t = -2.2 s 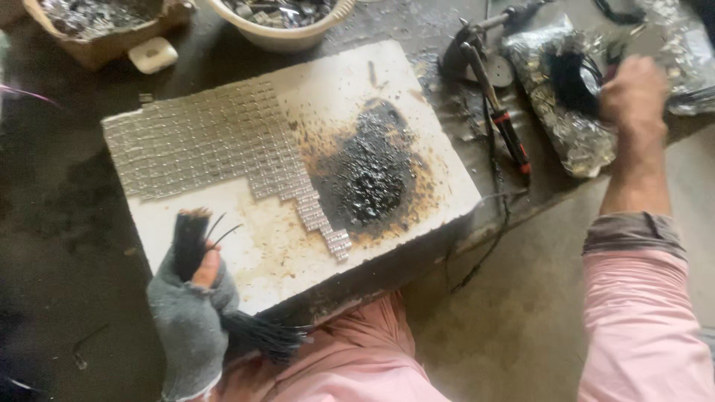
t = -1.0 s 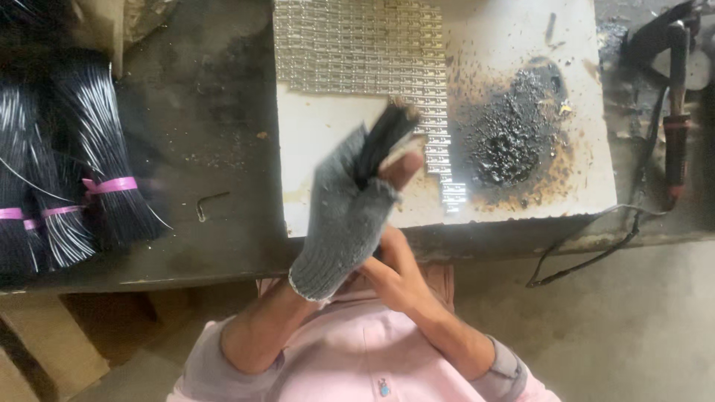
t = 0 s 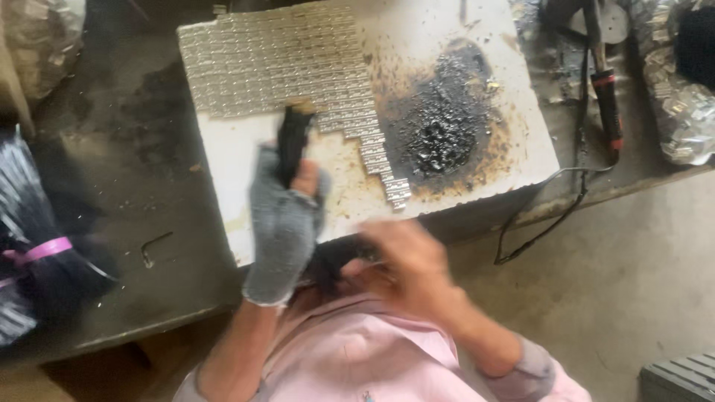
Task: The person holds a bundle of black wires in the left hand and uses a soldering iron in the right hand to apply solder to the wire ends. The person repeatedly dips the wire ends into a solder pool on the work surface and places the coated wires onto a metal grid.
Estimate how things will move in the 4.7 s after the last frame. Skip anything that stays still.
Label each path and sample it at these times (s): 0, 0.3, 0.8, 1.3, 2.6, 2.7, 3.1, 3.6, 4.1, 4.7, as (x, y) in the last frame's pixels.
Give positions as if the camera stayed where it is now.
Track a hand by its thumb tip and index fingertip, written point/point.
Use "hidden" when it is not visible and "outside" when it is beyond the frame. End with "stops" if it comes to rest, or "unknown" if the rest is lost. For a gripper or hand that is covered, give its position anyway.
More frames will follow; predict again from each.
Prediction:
bundle of black wires: (293, 151) (295, 177) (297, 186) (295, 186) (369, 196) (370, 196) (374, 197) (367, 196) (183, 202) (303, 186)
soldering iron with black and red handle: (601, 74) (602, 71) (665, 66) (565, 49) (523, 231) (521, 231) (503, 273) (623, 164) (558, 103) (559, 97)
left hand: (315, 164)/(315, 158) (322, 181)/(320, 169) (319, 190)/(318, 177) (325, 185)/(312, 168) (367, 208)/(351, 215) (367, 209)/(351, 214) (369, 212)/(355, 212) (362, 213)/(351, 215) (205, 209)/(205, 215) (324, 196)/(324, 184)
right hand: (356, 267)/(360, 228) (564, 115)/(591, 89) (652, 87)/(670, 74) (625, 51)/(605, 31) (538, 225)/(529, 219) (533, 222)/(523, 215) (494, 255)/(492, 255) (663, 164)/(637, 158) (578, 96)/(563, 97) (580, 94)/(570, 97)

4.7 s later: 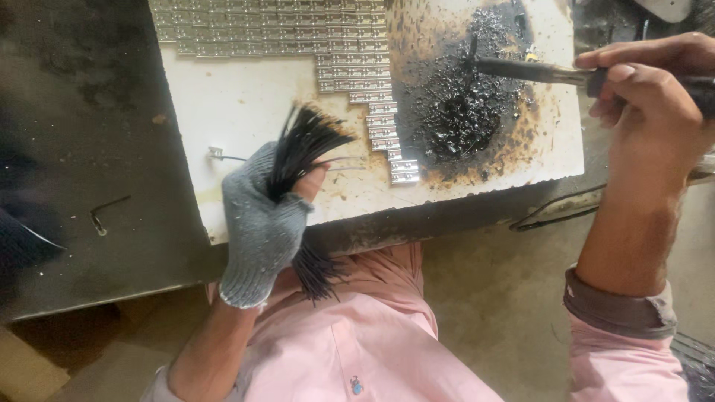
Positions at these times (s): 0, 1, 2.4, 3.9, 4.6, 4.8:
bundle of black wires: (295, 156) (357, 156) (282, 169) (374, 159) (375, 158) (331, 170)
soldering iron with black and red handle: (600, 82) (516, 221) (608, 94) (536, 214) (641, 159) (615, 118)
small metal terminals on black leads: (216, 152) (247, 145) (196, 166) (262, 139) (264, 138) (250, 137)
left hand: (319, 171)/(320, 156) (361, 179)/(337, 181) (294, 187)/(299, 180) (377, 176)/(357, 179) (371, 178)/(354, 180) (333, 177)/(332, 176)
right hand: (630, 82)/(617, 84) (510, 213)/(515, 214) (641, 85)/(629, 93) (543, 195)/(546, 196) (690, 167)/(656, 161) (656, 122)/(636, 122)

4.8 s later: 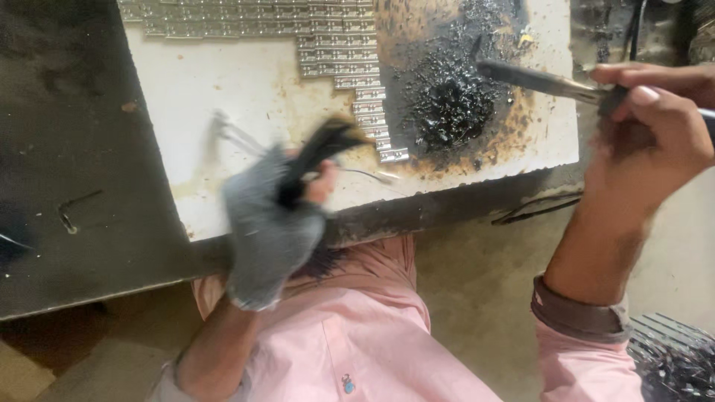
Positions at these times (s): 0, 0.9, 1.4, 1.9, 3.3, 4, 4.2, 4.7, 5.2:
bundle of black wires: (313, 160) (306, 145) (344, 138) (346, 137) (308, 167) (356, 136) (359, 136) (364, 138) (283, 149)
soldering iron with black and red handle: (614, 102) (630, 119) (533, 192) (508, 206) (631, 97) (548, 194) (538, 189) (560, 165) (623, 69)
small metal terminals on black leads: (221, 124) (212, 126) (232, 114) (229, 115) (215, 153) (244, 128) (245, 129) (245, 128) (191, 140)
left hand: (314, 167)/(314, 166) (324, 161)/(323, 161) (343, 160)/(342, 160) (339, 162)/(337, 159) (318, 186)/(319, 180) (360, 157)/(350, 152) (354, 162)/(348, 158) (356, 163)/(345, 161) (284, 173)/(280, 169)
right hand: (658, 105)/(637, 105) (639, 125)/(643, 121) (530, 173)/(558, 177) (525, 186)/(529, 176) (652, 100)/(643, 106) (544, 181)/(569, 181) (551, 175)/(553, 179) (577, 159)/(576, 165) (668, 70)/(651, 72)

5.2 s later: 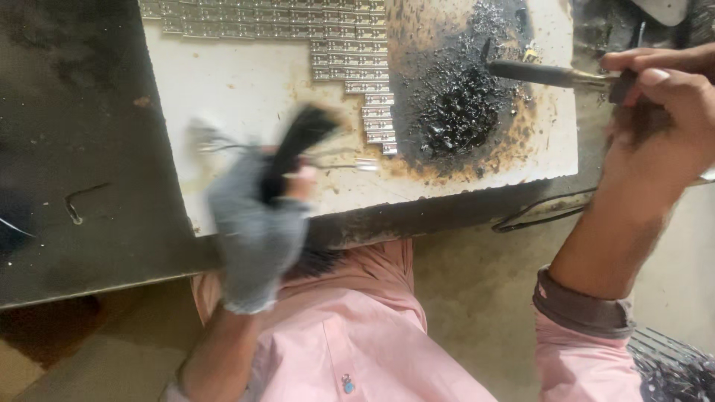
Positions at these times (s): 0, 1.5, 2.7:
bundle of black wires: (293, 151) (348, 126) (86, 117)
soldering iron with black and red handle: (620, 86) (524, 177) (607, 91)
small metal terminals on black leads: (204, 138) (225, 130) hidden
left hand: (293, 174)/(289, 170) (350, 151)/(340, 148) (142, 133)/(145, 110)
right hand: (663, 89)/(647, 90) (539, 163)/(536, 167) (647, 87)/(628, 94)

